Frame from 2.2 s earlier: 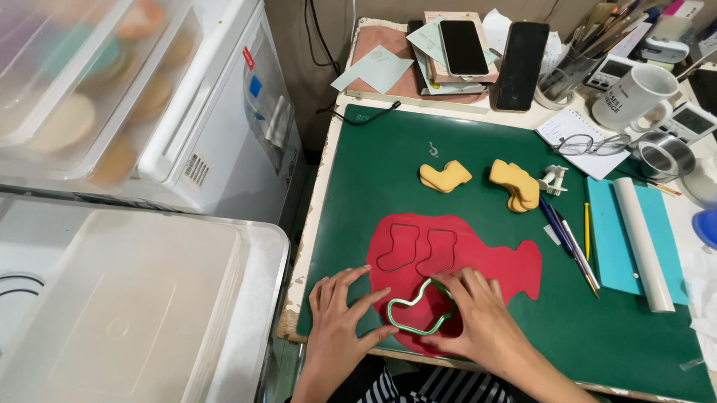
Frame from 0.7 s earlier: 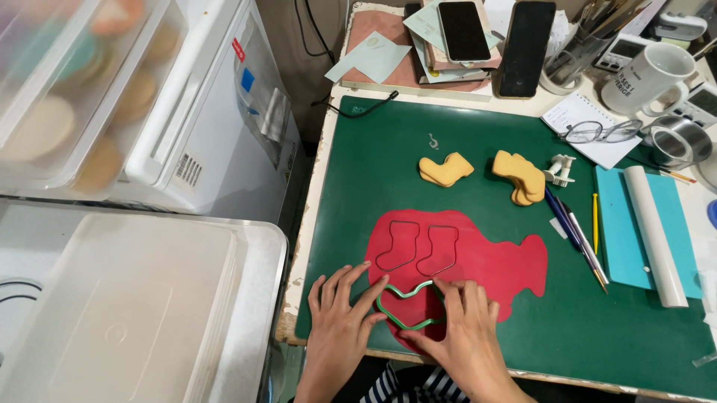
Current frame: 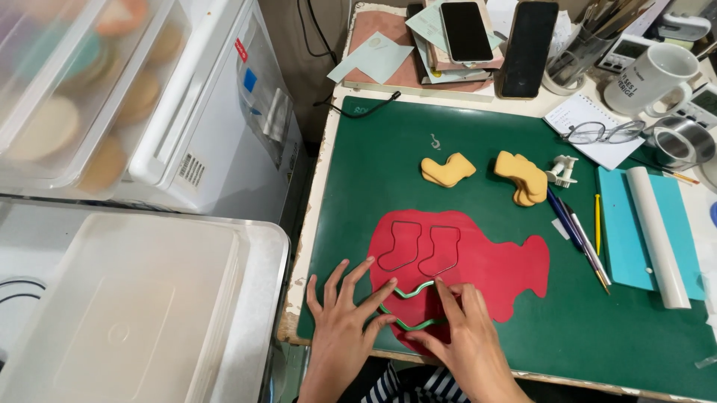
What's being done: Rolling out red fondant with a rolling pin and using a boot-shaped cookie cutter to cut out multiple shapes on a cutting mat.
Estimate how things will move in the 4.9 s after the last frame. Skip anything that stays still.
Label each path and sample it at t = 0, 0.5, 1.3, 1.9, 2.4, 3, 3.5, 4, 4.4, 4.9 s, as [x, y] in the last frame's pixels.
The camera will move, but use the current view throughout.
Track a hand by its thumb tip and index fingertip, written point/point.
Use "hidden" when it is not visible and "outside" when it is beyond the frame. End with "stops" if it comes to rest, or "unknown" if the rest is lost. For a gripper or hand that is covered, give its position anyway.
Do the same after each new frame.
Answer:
green boot-shaped cookie cutter: [413, 308] [412, 307] [413, 307] [413, 309] [412, 307] [412, 308] [413, 307] [413, 307] [412, 306] [454, 290]
left hand: [393, 315]/[398, 283] [391, 316]/[398, 282] [393, 316]/[400, 281] [393, 310]/[401, 284] [393, 310]/[400, 281] [394, 312]/[400, 282] [381, 302]/[399, 277] [386, 306]/[400, 283] [387, 305]/[400, 284] [405, 312]/[407, 264]
right hand: [412, 332]/[434, 278] [407, 332]/[437, 279] [409, 331]/[438, 279] [408, 330]/[435, 280] [407, 331]/[436, 279] [406, 331]/[436, 281] [403, 329]/[436, 276] [400, 331]/[437, 280] [402, 331]/[437, 280] [448, 328]/[469, 257]

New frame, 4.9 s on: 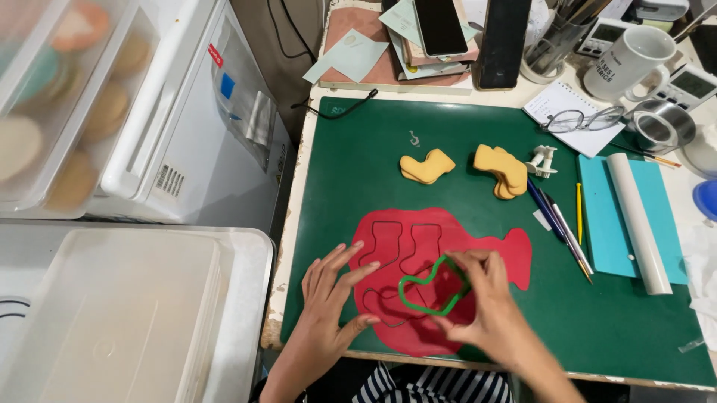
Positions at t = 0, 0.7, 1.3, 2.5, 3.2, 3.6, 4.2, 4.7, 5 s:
green boot-shaped cookie cutter: [435, 288] [463, 267] stops
left hand: [379, 315]/[381, 266] [446, 274]/[451, 238] [438, 303]/[454, 228] [440, 300]/[447, 239] [444, 298]/[451, 241] [442, 297]/[451, 241] stops
right hand: [431, 326]/[448, 254] [481, 294]/[455, 239] [470, 294]/[452, 232] [468, 294]/[465, 241] [469, 292]/[467, 242] [469, 293]/[464, 243] [459, 298]/[455, 236] [461, 302]/[459, 239] [460, 302]/[460, 240]

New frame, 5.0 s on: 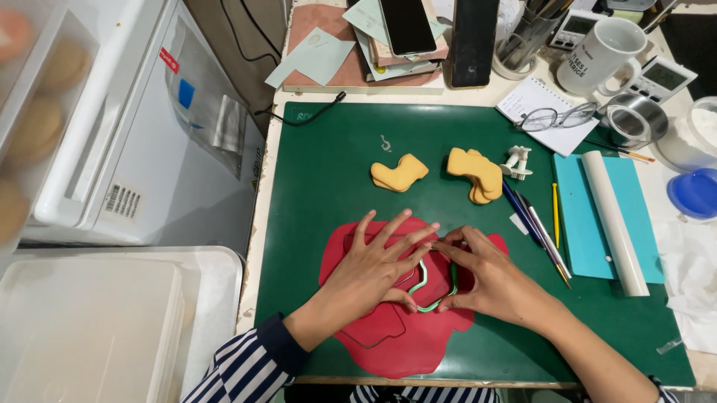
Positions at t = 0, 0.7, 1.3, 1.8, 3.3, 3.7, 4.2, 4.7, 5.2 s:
green boot-shaped cookie cutter: [434, 280] [474, 272] [485, 271] [484, 271] [489, 279] [502, 275] [435, 253] [428, 295] [485, 279]
left hand: [417, 316]/[427, 249] [407, 266]/[408, 210] [406, 262]/[407, 217] [405, 262]/[408, 219] [403, 261]/[406, 221] [404, 264]/[408, 228] [422, 270]/[441, 247] [426, 276]/[433, 272] [461, 285]/[466, 262]
right hand: [438, 317]/[435, 250] [473, 305]/[468, 242] [478, 304]/[491, 246] [496, 299]/[489, 234] [497, 303]/[477, 246] [531, 277]/[520, 272] [446, 290]/[452, 283] [452, 294]/[444, 260] [503, 285]/[493, 252]

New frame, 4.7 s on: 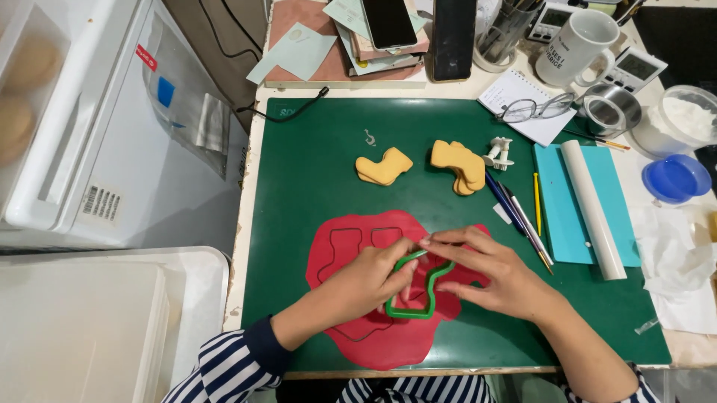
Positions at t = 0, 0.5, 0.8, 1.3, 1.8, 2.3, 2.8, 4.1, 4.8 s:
green boot-shaped cookie cutter: [416, 284] [471, 267] [467, 267] [469, 260] [471, 255] [472, 256] [528, 286] [419, 328] [558, 287]
left hand: [414, 266]/[420, 262] [448, 273]/[452, 251] [433, 274]/[433, 261] [421, 265]/[421, 257] [415, 258]/[419, 253] [416, 256]/[422, 251] [355, 196]/[365, 191] [356, 200]/[366, 197] [361, 203]/[371, 200]
right hand: [439, 282]/[430, 249] [489, 273]/[479, 241] [485, 272]/[474, 239] [485, 265]/[476, 225] [492, 258]/[483, 223] [493, 260]/[482, 220] [547, 283]/[530, 245] [438, 331]/[440, 283] [578, 307]/[590, 296]

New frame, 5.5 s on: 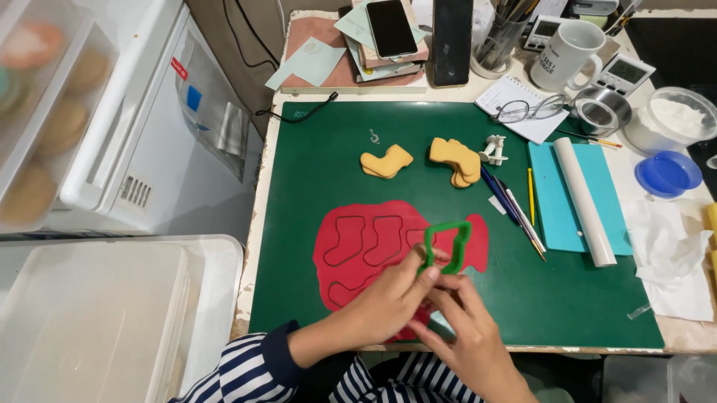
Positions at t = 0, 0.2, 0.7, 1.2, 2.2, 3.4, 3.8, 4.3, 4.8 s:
green boot-shaped cookie cutter: [446, 250] [423, 284] [410, 342] [410, 315] [408, 312] [531, 259] [472, 281] [446, 281] [411, 311]
left hand: [437, 267]/[445, 261] [419, 289]/[410, 305] [406, 341]/[372, 345] [374, 338]/[370, 309] [385, 341]/[380, 307] [384, 344]/[388, 327] [383, 349]/[384, 336] [391, 349]/[385, 338] [376, 336]/[369, 308]
right hand: [414, 320]/[419, 285] [450, 314]/[447, 272] [436, 355]/[408, 311] [441, 314]/[398, 284] [443, 308]/[399, 285] [542, 286]/[553, 246] [494, 301]/[488, 252] [470, 295]/[456, 250] [440, 314]/[403, 278]

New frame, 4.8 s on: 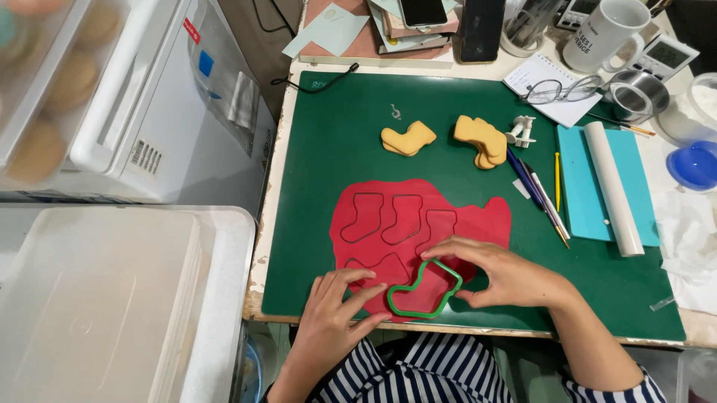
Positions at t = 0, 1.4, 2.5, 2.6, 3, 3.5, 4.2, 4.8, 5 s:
left hand: [391, 314]/[384, 286] [400, 318]/[396, 289] [403, 312]/[396, 292] [399, 313]/[396, 293] [411, 321]/[412, 291] [412, 319]/[413, 288] [417, 319]/[413, 293] [413, 320]/[413, 294] [403, 318]/[414, 293]
right hand: [457, 295]/[420, 258] [454, 294]/[420, 255] [466, 280]/[413, 266] [470, 285]/[412, 264] [464, 285]/[416, 264] [427, 324]/[433, 258] [427, 322]/[434, 260] stops

